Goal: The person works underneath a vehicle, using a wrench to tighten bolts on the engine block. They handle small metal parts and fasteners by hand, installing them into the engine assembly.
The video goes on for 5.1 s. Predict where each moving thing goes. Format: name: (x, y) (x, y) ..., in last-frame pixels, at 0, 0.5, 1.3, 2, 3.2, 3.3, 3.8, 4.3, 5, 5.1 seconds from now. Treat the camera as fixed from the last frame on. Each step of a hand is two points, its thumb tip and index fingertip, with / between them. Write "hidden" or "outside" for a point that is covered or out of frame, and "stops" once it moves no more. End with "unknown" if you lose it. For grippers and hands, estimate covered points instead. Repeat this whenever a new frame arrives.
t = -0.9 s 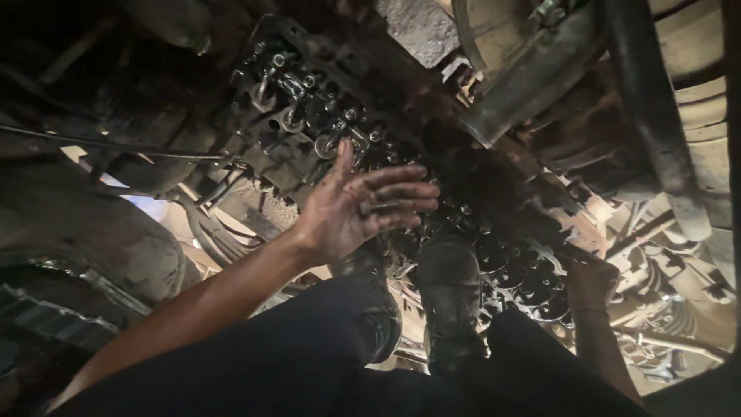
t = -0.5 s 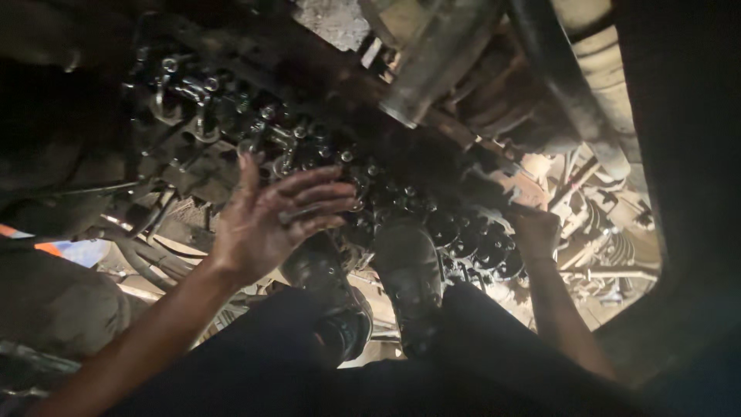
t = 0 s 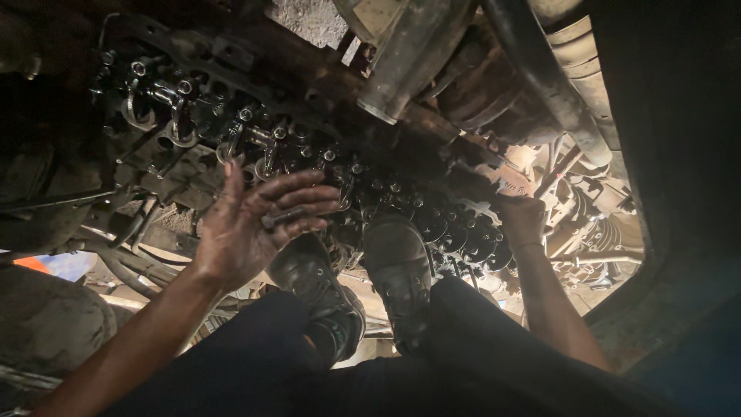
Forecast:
dark steel flange bolt: (281, 217) (286, 217) (265, 198) (263, 202) (286, 230) (291, 230) (283, 222) (286, 215) (279, 225) (276, 224)
dark steel bolt: hidden hidden hidden (354, 196) (311, 230) (311, 232) (292, 229) (295, 220) (289, 231) (287, 229)
left hand: (226, 161)/(316, 173) (280, 175)/(312, 192) (238, 166)/(286, 163) (160, 148)/(296, 143) (250, 199)/(316, 192) (254, 201)/(315, 195) (248, 189)/(313, 189) (246, 179)/(305, 183) (240, 192)/(303, 196) (239, 192)/(302, 194)
right hand: (497, 197)/(499, 204) (526, 218)/(529, 206) (508, 220)/(497, 213) (376, 222)/(369, 193) (312, 259)/(316, 236) (310, 261)/(311, 240) (311, 264)/(304, 245) (408, 232)/(410, 213) (466, 200)/(462, 193) (464, 199)/(463, 190)

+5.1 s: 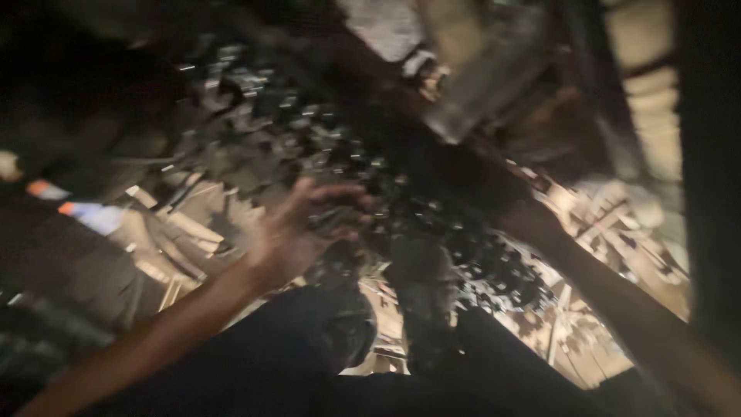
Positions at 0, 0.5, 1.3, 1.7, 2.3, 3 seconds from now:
dark steel flange bolt: (326, 217) (320, 221) (322, 219) (326, 217) (341, 220) (346, 219)
dark steel bolt: (336, 224) (330, 226) (331, 225) (333, 224) (349, 226) (354, 226)
left hand: (301, 180)/(355, 193) (300, 181)/(350, 198) (303, 179)/(351, 195) (305, 178)/(355, 195) (321, 181)/(364, 202) (328, 183)/(375, 203)

